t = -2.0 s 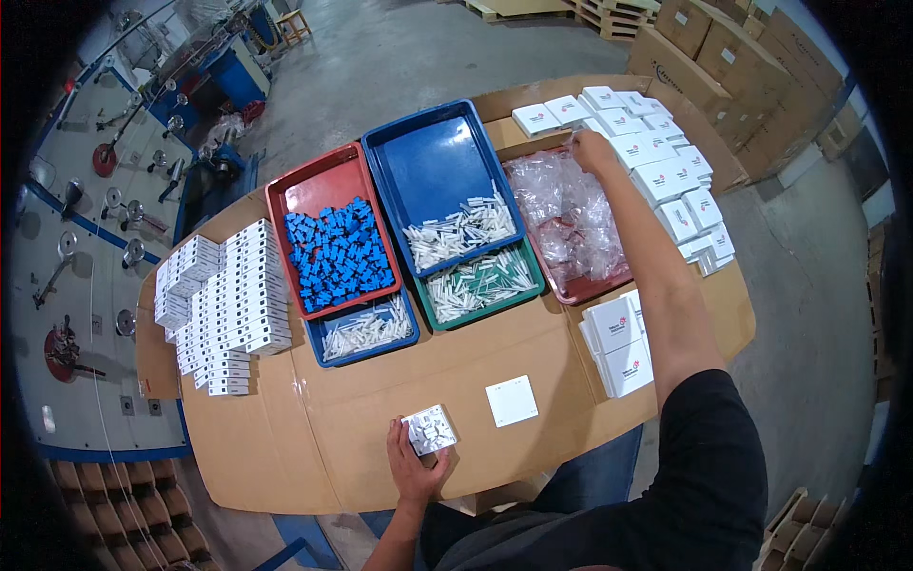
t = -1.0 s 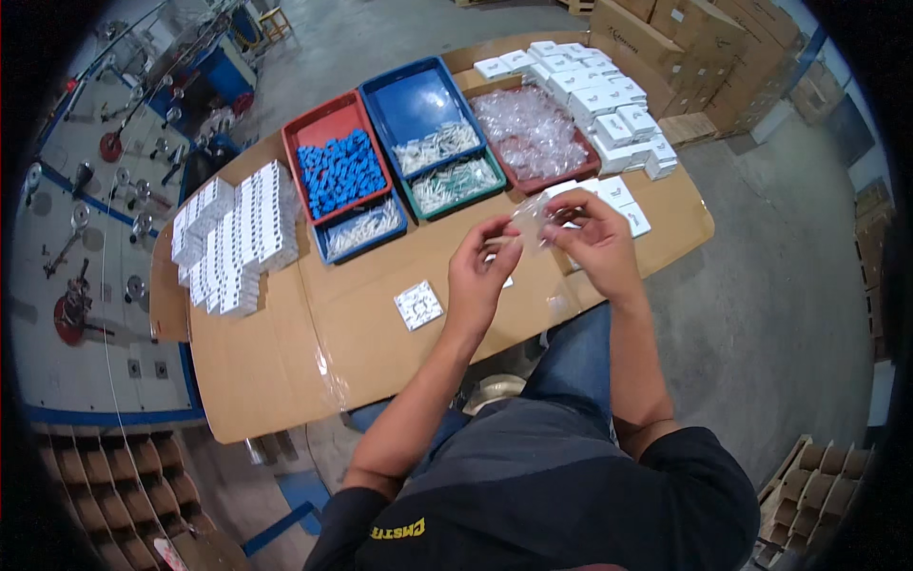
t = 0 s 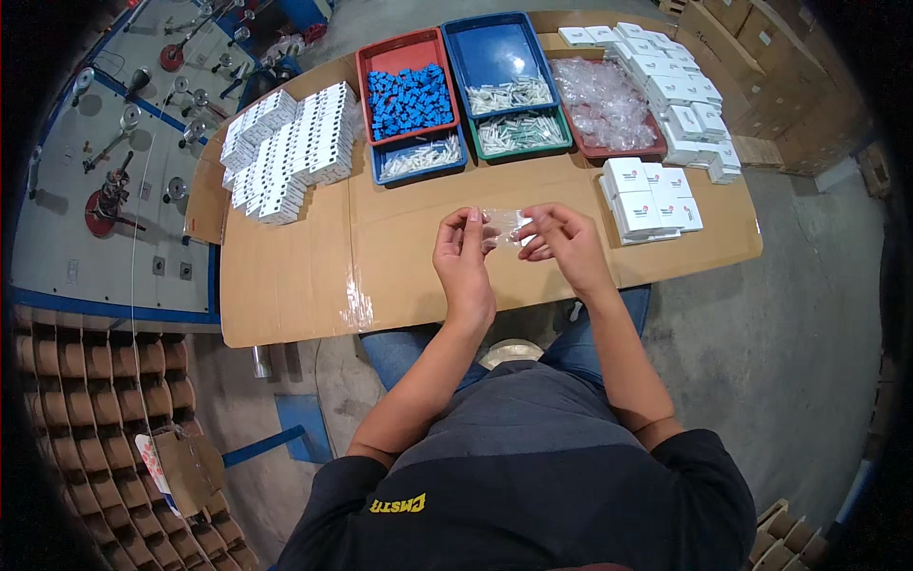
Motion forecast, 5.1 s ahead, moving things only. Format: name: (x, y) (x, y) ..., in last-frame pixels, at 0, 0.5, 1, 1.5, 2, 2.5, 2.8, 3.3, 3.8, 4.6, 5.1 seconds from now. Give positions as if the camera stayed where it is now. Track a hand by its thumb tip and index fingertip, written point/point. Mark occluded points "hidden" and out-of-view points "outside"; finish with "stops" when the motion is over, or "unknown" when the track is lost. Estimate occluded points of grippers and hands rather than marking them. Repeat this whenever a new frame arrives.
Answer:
small clear plastic bag: (502, 227) (517, 238) (493, 228) (497, 221) (475, 215) (451, 208) (454, 218) (471, 213) (474, 221) stops
left hand: (470, 213)/(474, 211) (517, 230)/(514, 230) (475, 199)/(477, 204) (489, 215)/(493, 218) (456, 207)/(459, 210) (438, 206)/(448, 209) (440, 214)/(450, 218) (459, 232)/(437, 222) (480, 237)/(474, 231) (474, 234)/(475, 234) (467, 230)/(475, 232)
right hand: (532, 213)/(523, 217) (520, 240)/(520, 251) (518, 215)/(518, 226) (506, 208)/(505, 221) (494, 223)/(491, 223) (481, 226)/(475, 226) (476, 220)/(472, 220) (485, 216)/(485, 219) (483, 225)/(484, 227) (483, 231)/(485, 222) (497, 220)/(490, 213)

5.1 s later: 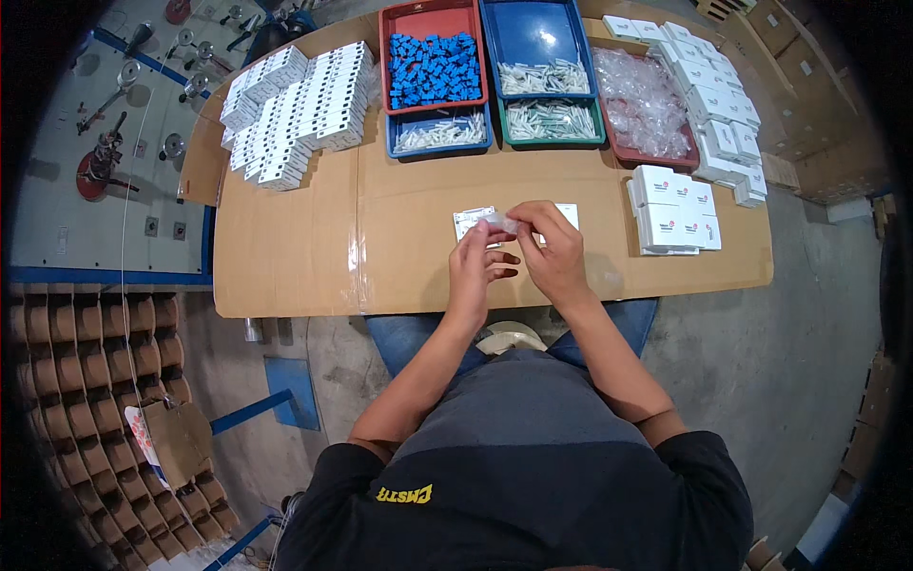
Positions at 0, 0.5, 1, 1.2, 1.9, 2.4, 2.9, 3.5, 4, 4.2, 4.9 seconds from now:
small clear plastic bag: (501, 224) (494, 232) (487, 225) (486, 228) (495, 228) (492, 234) (487, 231) (496, 238) (506, 247) stops
left hand: (491, 227)/(497, 229) (473, 225)/(481, 224) (466, 219)/(477, 221) (471, 219)/(482, 220) (476, 222)/(490, 222) (473, 227)/(485, 227) (463, 227)/(474, 228) (500, 252)/(496, 227) (520, 263)/(506, 228) (521, 267)/(510, 231) (526, 267)/(511, 229)
right hand: (526, 222)/(519, 214) (506, 235)/(513, 216) (511, 231)/(500, 222) (511, 231)/(499, 226) (512, 231)/(507, 232) (505, 233)/(503, 238) (507, 232)/(503, 233) (500, 241)/(507, 236) (510, 231)/(492, 232) (513, 232)/(496, 234) (515, 233)/(501, 234)

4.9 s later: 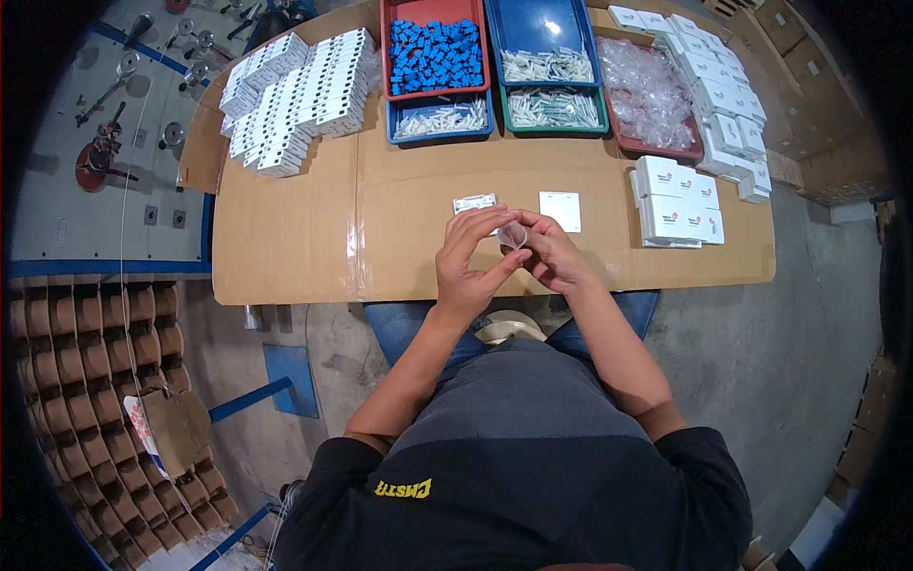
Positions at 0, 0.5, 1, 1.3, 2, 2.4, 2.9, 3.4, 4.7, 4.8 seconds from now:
small clear plastic bag: (512, 236) (511, 233) (504, 232) (500, 250) (497, 235) (496, 223) (487, 215) (477, 204) (477, 227) (475, 225)
white plastic wall plug: hidden hidden hidden hidden hidden hidden (560, 58) (553, 62) (484, 208) hidden
left hand: (525, 255)/(511, 216) (524, 252)/(508, 210) (521, 250)/(502, 212) (509, 264)/(498, 233) (506, 249)/(498, 220) (505, 234)/(497, 207) (498, 228)/(489, 199) (490, 210)/(474, 180) (498, 234)/(479, 199) (498, 232)/(481, 198)
right hand: (515, 220)/(501, 222) (517, 225)/(500, 218) (520, 209)/(507, 212) (554, 151)/(551, 150) (574, 89)/(575, 84) (568, 77)/(573, 77) (559, 58)/(563, 59) (558, 63)/(555, 63) (496, 215)/(494, 207) (491, 215)/(485, 213)

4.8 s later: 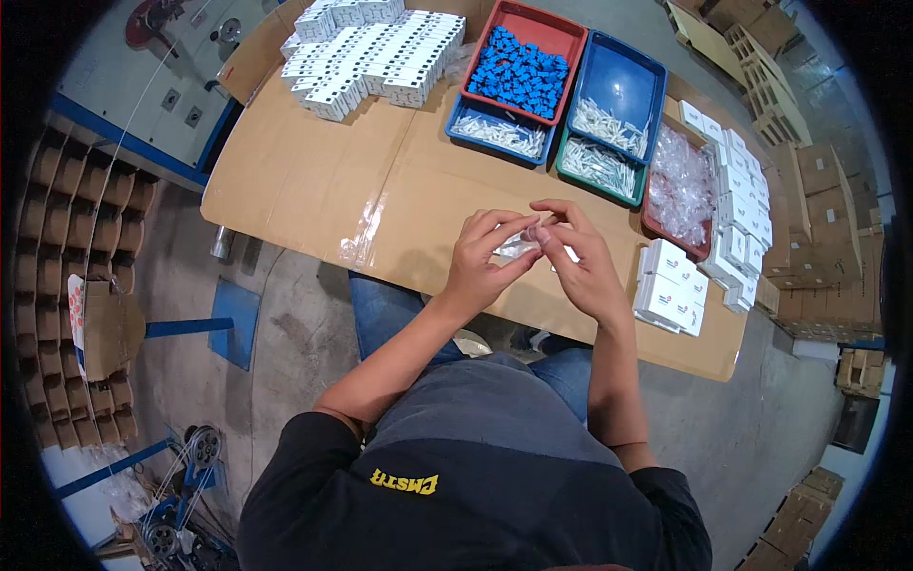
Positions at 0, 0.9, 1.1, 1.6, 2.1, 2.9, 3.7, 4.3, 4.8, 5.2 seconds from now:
small clear plastic bag: (519, 241) (520, 243) (526, 239) (493, 255) (494, 256) (502, 236) (540, 237) (536, 243) (523, 262) (505, 278)
left hand: (535, 255)/(535, 219) (527, 252)/(533, 219) (535, 254)/(537, 221) (504, 260)/(505, 234) (505, 265)/(507, 238) (507, 226)/(514, 220) (529, 212)/(562, 224) (517, 216)/(549, 225) (512, 226)/(544, 233) (494, 254)/(518, 266)
right hand: (540, 238)/(533, 234) (551, 234)/(529, 232) (541, 238)/(524, 235) (584, 205)/(583, 196) (617, 184)/(616, 183) (610, 177)/(611, 178) (576, 213)/(576, 205) (552, 223)/(546, 221) (533, 252)/(529, 252) (521, 243)/(514, 237)

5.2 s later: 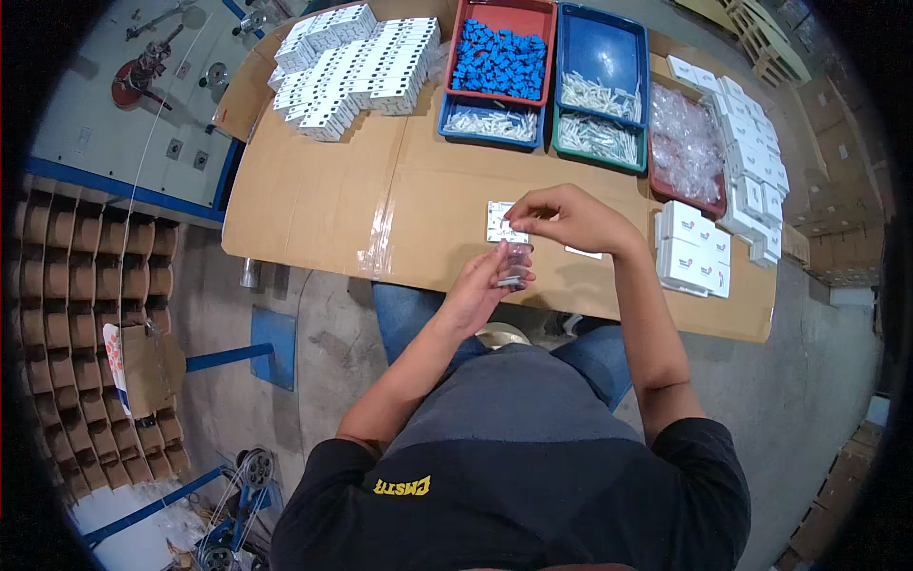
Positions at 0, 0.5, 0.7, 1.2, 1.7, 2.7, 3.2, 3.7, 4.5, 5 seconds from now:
small clear plastic bag: (514, 266) (497, 252) (491, 248) (479, 237) (482, 211) (506, 223) (508, 230) (504, 246) (504, 242) (501, 233)
left hand: (498, 243)/(525, 251) (486, 236)/(509, 239) (479, 232)/(502, 235) (462, 218)/(492, 223) (462, 195)/(498, 194) (485, 204)/(514, 208) (495, 210)/(517, 217) (493, 228)/(517, 233) (494, 226)/(516, 231) (489, 217)/(513, 222)
right hand: (522, 228)/(516, 223) (502, 134)/(492, 126) (495, 137)/(486, 129) (508, 127)/(502, 120) (522, 151)/(519, 145) (511, 196)/(504, 204) (507, 214)/(504, 218) (555, 174)/(550, 176) (625, 117)/(622, 118) (631, 111)/(630, 110)

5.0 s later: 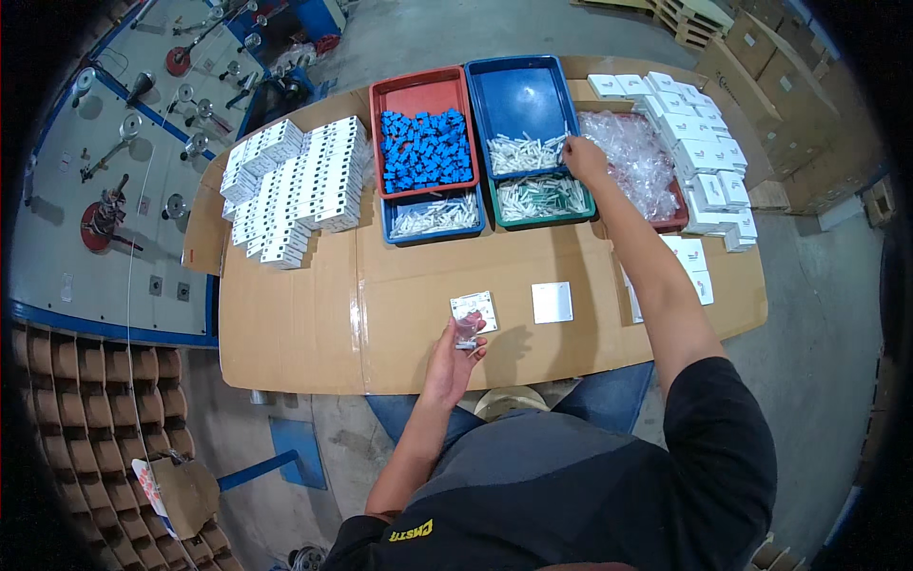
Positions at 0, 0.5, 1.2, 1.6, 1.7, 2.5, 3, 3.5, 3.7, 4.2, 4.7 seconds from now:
small clear plastic bag: (466, 331) (490, 309) (487, 328) (483, 331) (482, 334) (479, 327) (474, 347) (472, 342) (471, 337) (476, 322) (486, 324)
white plastic wall plug: hidden (551, 203) (483, 314) hidden hidden hidden hidden hidden hidden hidden hidden
white plastic wall plug: hidden hidden hidden hidden hidden hidden hidden hidden hidden (571, 199) (500, 298)
left hand: (451, 320)/(476, 315) (466, 296)/(498, 288) (464, 313)/(494, 305) (460, 316)/(489, 307) (460, 315)/(489, 307) (461, 313)/(488, 306) (457, 334)/(483, 327) (456, 328)/(480, 324) (455, 326)/(480, 320) (455, 310)/(487, 302) (462, 315)/(493, 306)
right hand: (567, 150)/(566, 149) (556, 202)/(553, 200) (491, 310)/(489, 305) (475, 316)/(478, 314) (474, 320)/(479, 319) (476, 307)/(478, 316) (570, 208)/(568, 204) (576, 193)/(575, 193) (577, 189)/(574, 186) (580, 200)/(580, 197) (512, 291)/(511, 282)

